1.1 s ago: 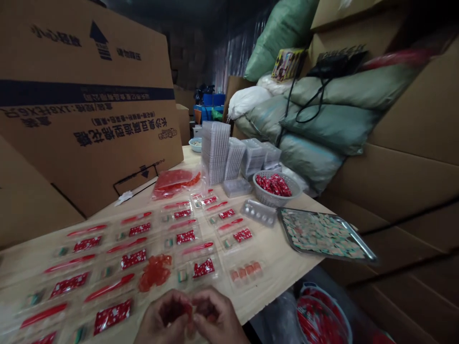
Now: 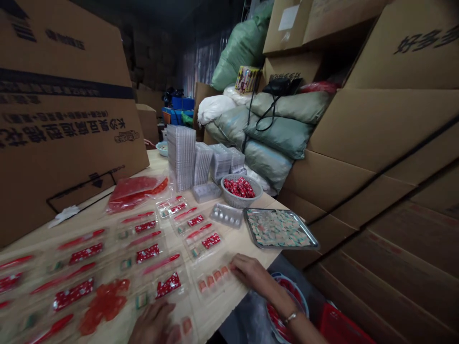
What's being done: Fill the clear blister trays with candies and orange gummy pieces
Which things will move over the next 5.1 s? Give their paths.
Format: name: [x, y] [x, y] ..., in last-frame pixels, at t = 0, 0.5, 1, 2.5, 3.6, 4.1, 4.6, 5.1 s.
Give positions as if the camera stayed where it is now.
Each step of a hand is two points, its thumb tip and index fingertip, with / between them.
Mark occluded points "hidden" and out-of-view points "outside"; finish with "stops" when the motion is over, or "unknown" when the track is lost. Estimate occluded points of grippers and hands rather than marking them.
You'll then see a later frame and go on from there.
clear blister tray with orange gummies: hidden [179, 340] outside stops
orange gummy piece: hidden hidden hidden hidden hidden [83, 333] outside outside
right hand: [232, 270]/[236, 278] [230, 269]/[230, 280] [142, 312]/[138, 326] outside outside outside outside outside

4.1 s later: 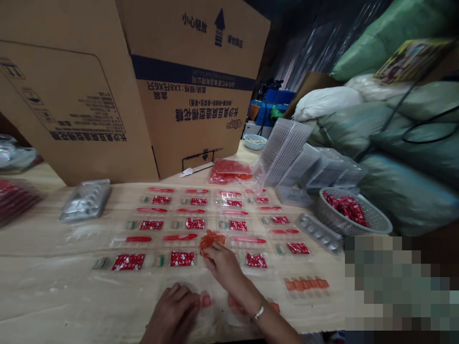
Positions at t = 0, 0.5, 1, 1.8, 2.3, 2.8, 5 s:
orange gummy piece: [204, 250] [204, 274] [193, 286] [192, 300] [191, 309] [191, 309] hidden
orange gummy piece: hidden hidden hidden hidden [209, 247] [190, 283] hidden
left hand: [197, 304]/[201, 306] [199, 302]/[198, 280] [197, 286]/[195, 285] [184, 312]/[188, 294] [190, 314]/[194, 304] [187, 285]/[184, 280] [196, 275]/[193, 263]
right hand: [207, 260]/[201, 260] [201, 271]/[205, 275] [198, 292]/[193, 299] [196, 314]/[195, 315] [211, 257]/[207, 259] [191, 284]/[191, 288] [203, 253]/[202, 254]

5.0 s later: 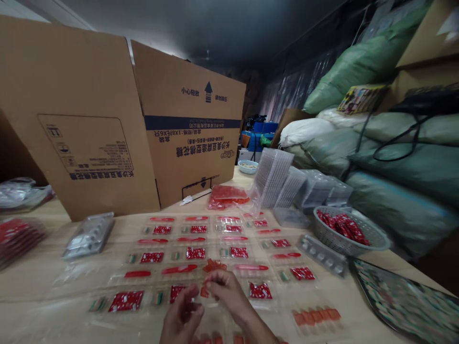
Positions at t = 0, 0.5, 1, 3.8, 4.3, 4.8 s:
clear blister tray with orange gummies: [201, 339] [201, 339] [201, 339] [201, 339] [201, 339] outside
orange gummy piece: [205, 290] [191, 308] [204, 282] hidden hidden hidden
left hand: [198, 307]/[195, 295] [191, 308]/[189, 304] [193, 311]/[191, 300] outside unknown
right hand: [205, 283]/[204, 285] [201, 292]/[196, 291] [209, 282]/[208, 281] outside outside outside

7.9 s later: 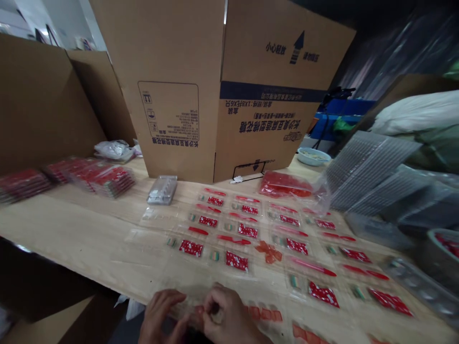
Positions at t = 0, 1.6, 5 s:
right hand: [207, 319]/[202, 318] [264, 253]/[255, 251] [206, 296]/[202, 295]

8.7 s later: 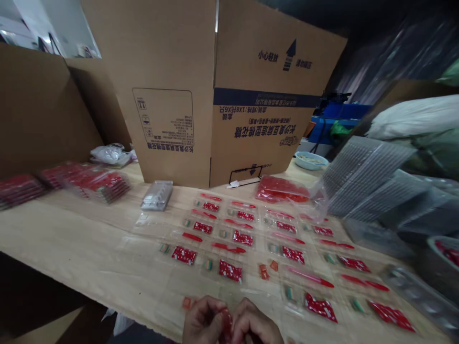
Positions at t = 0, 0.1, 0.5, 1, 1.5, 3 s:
clear blister tray with orange gummies: [179, 301] [179, 301] [175, 302] [170, 303] [166, 305] [167, 300]
orange gummy piece: hidden [228, 319] [219, 312] [222, 306] hidden hidden

